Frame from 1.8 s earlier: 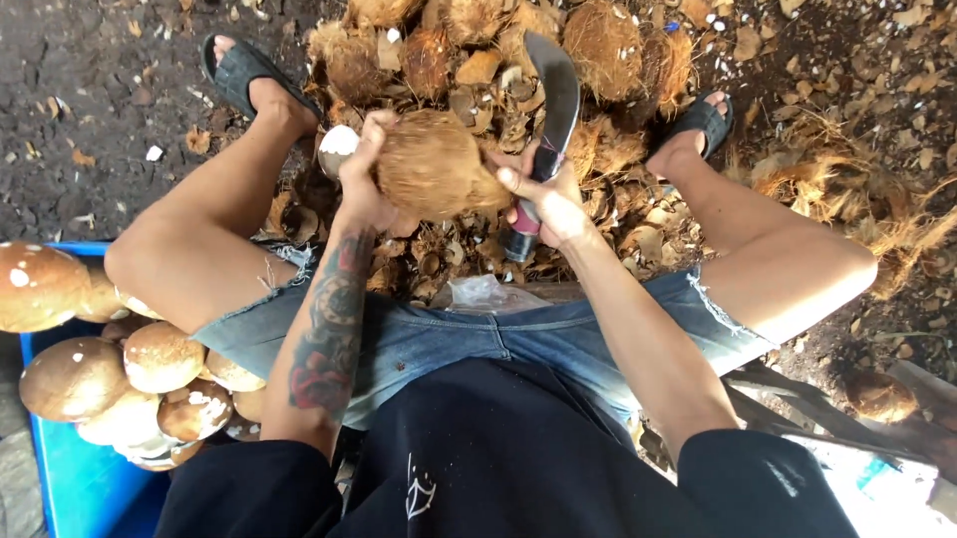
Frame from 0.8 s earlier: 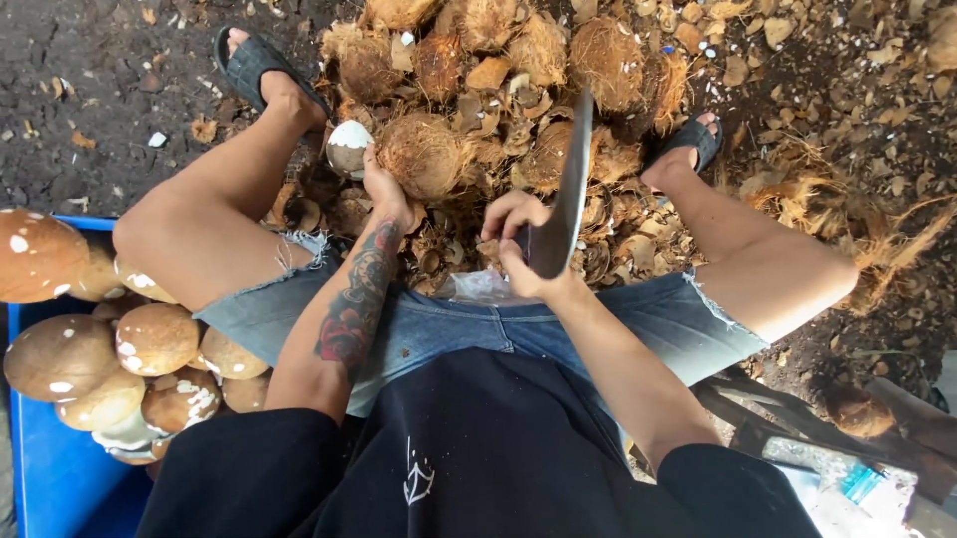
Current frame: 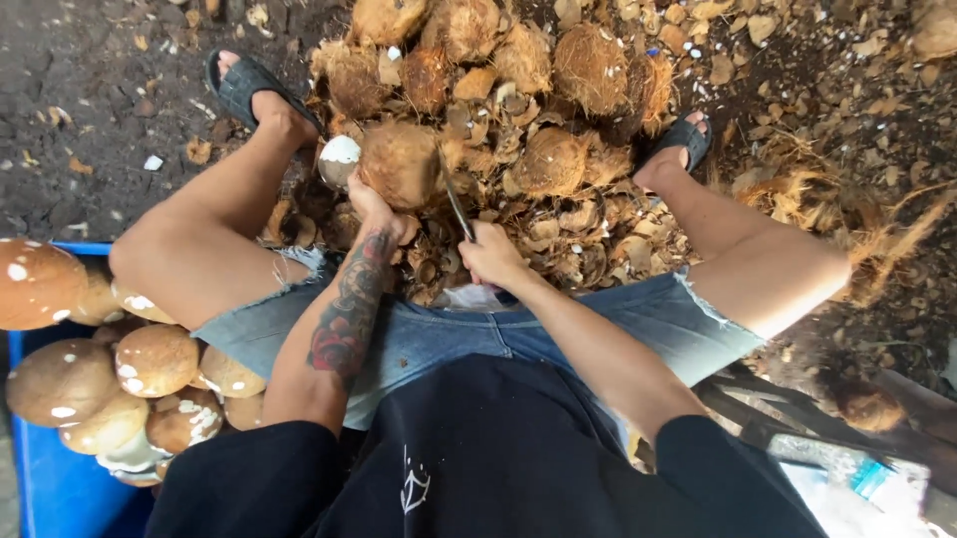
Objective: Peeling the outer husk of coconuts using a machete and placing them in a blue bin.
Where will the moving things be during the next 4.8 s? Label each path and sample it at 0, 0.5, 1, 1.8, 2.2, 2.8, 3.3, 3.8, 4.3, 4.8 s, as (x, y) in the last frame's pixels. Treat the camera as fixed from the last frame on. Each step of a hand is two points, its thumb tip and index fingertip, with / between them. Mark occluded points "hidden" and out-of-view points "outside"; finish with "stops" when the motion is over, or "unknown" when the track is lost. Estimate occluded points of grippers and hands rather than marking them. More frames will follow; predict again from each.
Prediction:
brown coconut: (401, 164) (404, 169) (430, 186) (428, 168) (455, 171) (475, 188) (464, 186) (473, 184) (476, 195) (492, 185)
curved machete: (458, 209) (468, 205) (504, 192) hidden hidden (522, 241) stops
tuft of coconut husk fibres: hidden hidden hidden (455, 175) (489, 158) (600, 100) (512, 152) (531, 146) (525, 154) (590, 140)
left hand: (355, 161)/(378, 156) (367, 147)/(385, 152) (382, 155)/(415, 157) (417, 140)/(403, 151) (417, 142)/(441, 144) (457, 189)/(473, 136) (473, 179)/(455, 136) (484, 188)/(463, 138) (472, 176)/(471, 151) (482, 180)/(483, 137)
right hand: (463, 255)/(467, 267) (469, 244)/(474, 261) (506, 242)/(512, 230) (428, 198)/(464, 152) (472, 166)/(483, 149) (614, 104)/(596, 99) (471, 168)/(489, 150) (514, 134)/(510, 140) (502, 142)/(503, 154) (572, 129)/(572, 131)

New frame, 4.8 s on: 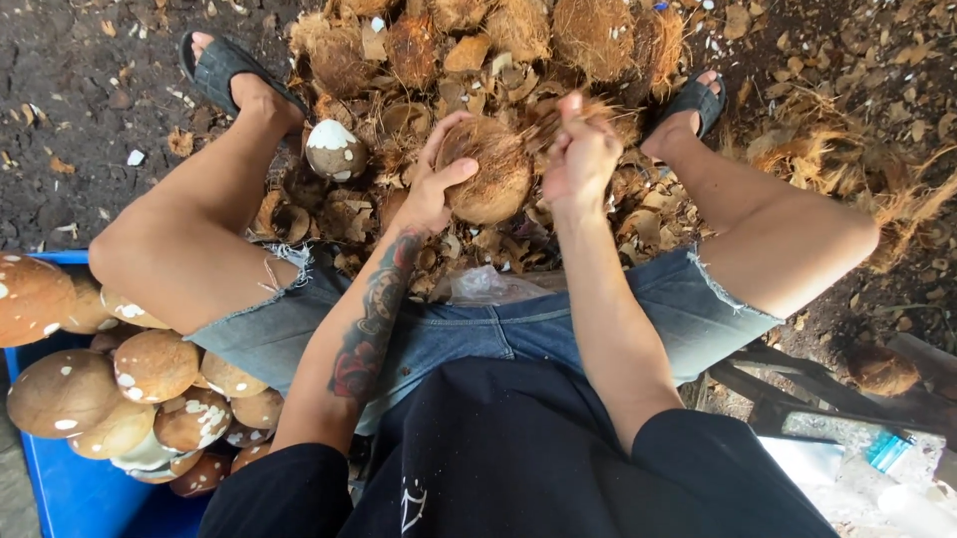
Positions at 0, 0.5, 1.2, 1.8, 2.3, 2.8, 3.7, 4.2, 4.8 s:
brown coconut: (484, 172) (462, 176) (488, 168) (501, 148) (467, 170) (440, 166) (410, 147) (410, 151) (411, 155)
curved machete: (519, 224) (519, 224) (519, 224) (519, 224) (519, 224) (501, 208) (471, 199) stops
tuft of coconut husk fibres: (589, 117) (623, 116) (593, 90) (854, 145) hidden hidden hidden hidden hidden
left hand: (473, 168)/(472, 119) (454, 163)/(450, 132) (474, 157)/(477, 119) (482, 199)/(478, 107) (453, 128)/(465, 142) (403, 136)/(439, 134) (366, 125)/(403, 118) (376, 126)/(397, 124) (381, 124)/(404, 126)
right hand: (569, 105)/(568, 107) (572, 112)/(577, 108) (612, 75)/(620, 106) (872, 144)/(871, 142) (809, 136)/(838, 91) (503, 237)/(522, 218) (485, 225)/(485, 266) (483, 234)/(493, 279) (481, 229)/(492, 277)

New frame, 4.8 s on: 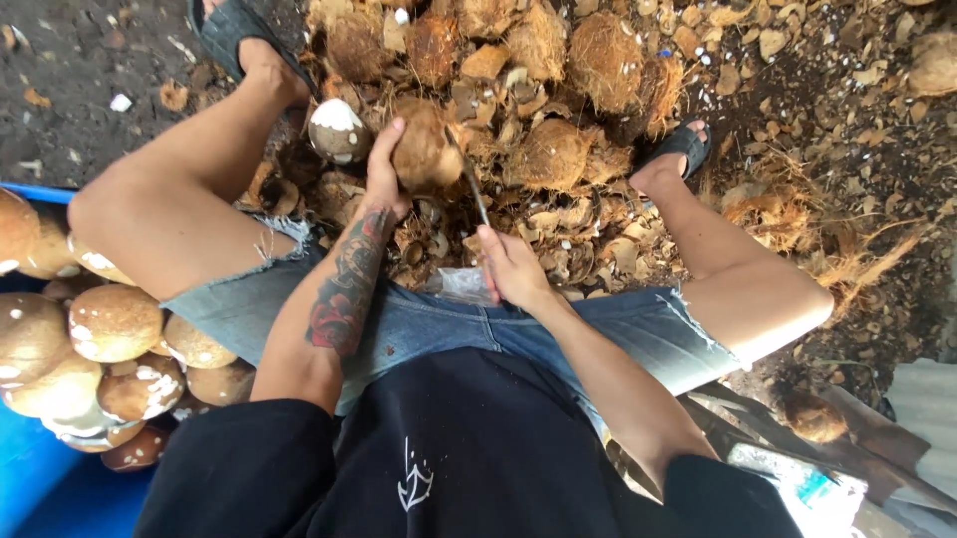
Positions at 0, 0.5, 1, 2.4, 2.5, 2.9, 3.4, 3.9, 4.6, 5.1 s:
brown coconut: (423, 146) (429, 149) (429, 139) (425, 144) (428, 151) (424, 142) (427, 146) (413, 127) (438, 150) (425, 149)
curved machete: (478, 202) (484, 199) (490, 155) (546, 154) (600, 136) (508, 201) (588, 196) (512, 200) (515, 214) hidden
left hand: (402, 110)/(419, 117) (417, 115)/(409, 111) (399, 94)/(421, 107) (375, 92)/(424, 96) (402, 109)/(429, 120) (388, 100)/(412, 104) (423, 122)/(419, 97) (360, 90)/(413, 84) (412, 108)/(435, 112) (388, 106)/(429, 113)
right hand: (483, 228)/(487, 276) (483, 225)/(493, 269) (485, 188)/(460, 243) (527, 170)/(513, 215) (554, 178)/(515, 218) (498, 217)/(496, 264) (552, 226)/(504, 286) (506, 223)/(511, 274) (498, 276)/(502, 283) (560, 280)/(566, 270)

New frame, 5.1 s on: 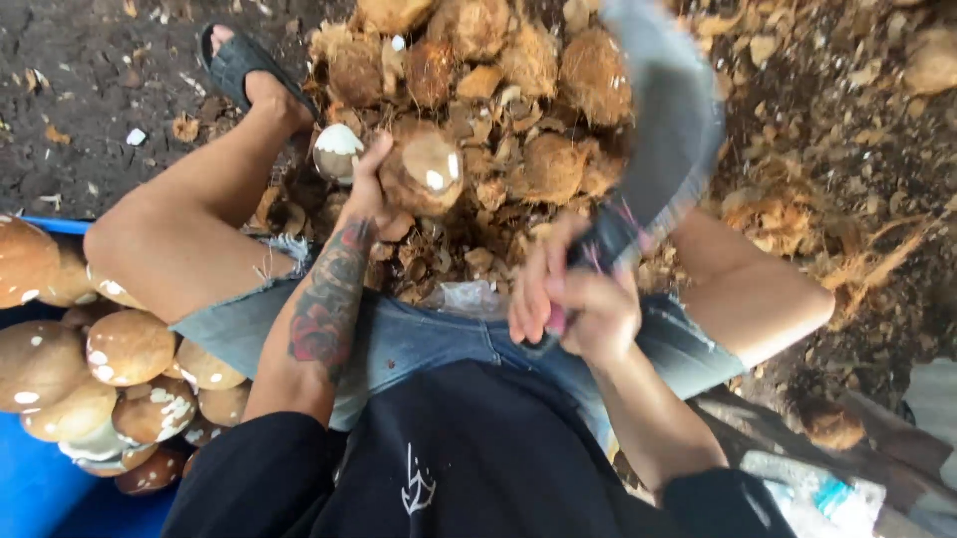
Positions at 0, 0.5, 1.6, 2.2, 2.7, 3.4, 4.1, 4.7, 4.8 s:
curved machete: (665, 164) (504, 231) (521, 253) (714, 278) (508, 223) (523, 192) (524, 194) (509, 208) (523, 195)
left hand: (383, 130)/(424, 134) (355, 123)/(404, 120) (402, 140)/(416, 145) (407, 145)/(418, 153) (413, 143)/(428, 142) (386, 133)/(416, 132) (378, 128)/(426, 134) (369, 130)/(445, 148) (351, 118)/(415, 120)
right hand: (549, 289)/(556, 280) (495, 280)/(500, 299) (493, 252)/(491, 252) (511, 300)/(515, 299) (491, 297)/(493, 298) (509, 257)/(511, 267) (519, 266)/(520, 272) (514, 274)/(516, 278) (521, 264)/(521, 277)

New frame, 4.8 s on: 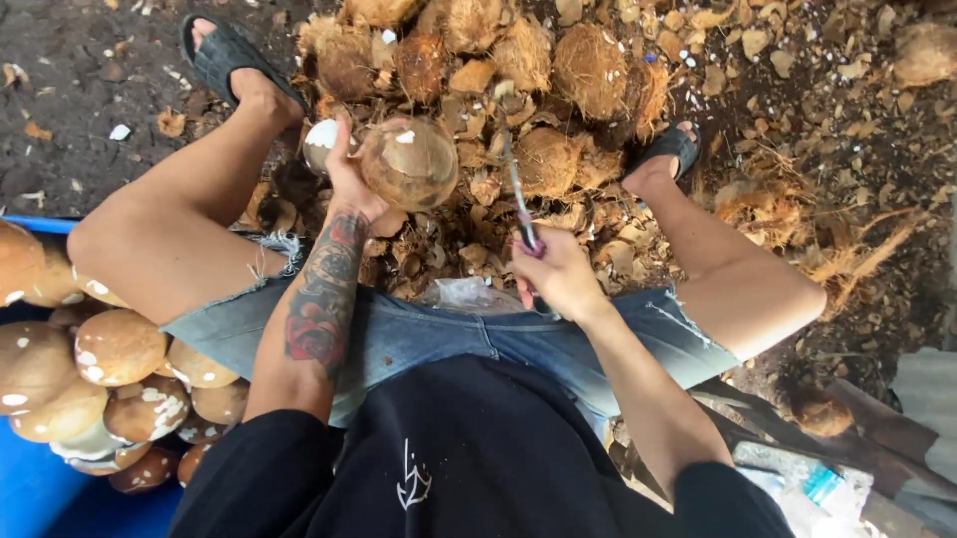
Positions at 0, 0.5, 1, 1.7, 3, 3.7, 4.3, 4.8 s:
curved machete: (517, 191) (508, 237) (507, 264) (693, 231) (469, 226) (506, 193) (472, 223) (657, 401)
left hand: (341, 113)/(407, 114) (369, 132)/(404, 128) (377, 130)/(415, 137) (388, 130)/(414, 130) (378, 118)/(417, 119) (358, 125)/(404, 117) (391, 133)/(416, 134) (387, 135)/(414, 142)
right hand: (515, 260)/(515, 273) (502, 282)/(504, 284) (492, 280)/(496, 275) (492, 300)/(500, 308) (493, 292)/(505, 296) (501, 265)/(509, 274) (484, 285)/(483, 289) (520, 285)/(518, 284)

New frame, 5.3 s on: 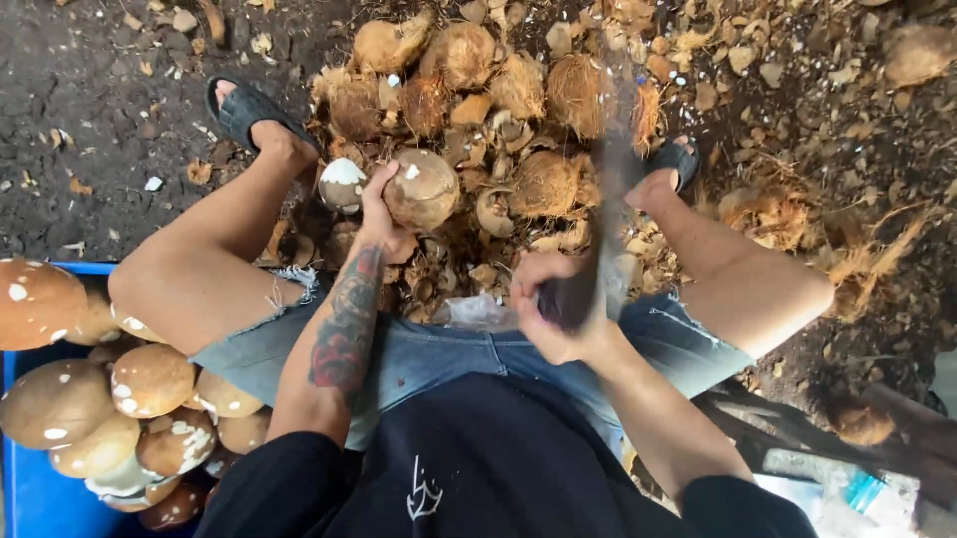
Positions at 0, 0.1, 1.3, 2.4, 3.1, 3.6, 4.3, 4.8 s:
curved machete: (606, 232) (658, 343) (508, 202) (520, 277) (472, 236) (655, 311) (527, 280) (643, 263)
left hand: (395, 157)/(417, 163) (398, 161)/(417, 171) (364, 165)/(405, 149) (378, 159)/(421, 168) (410, 165)/(426, 175) (398, 167)/(422, 173) stops
right hand: (514, 287)/(514, 263) (506, 292)/(509, 266) (494, 280)/(490, 279) (500, 290)/(504, 283) (494, 292)/(492, 259) (509, 282)/(522, 288) (532, 270)/(525, 284) (515, 273)/(511, 280)

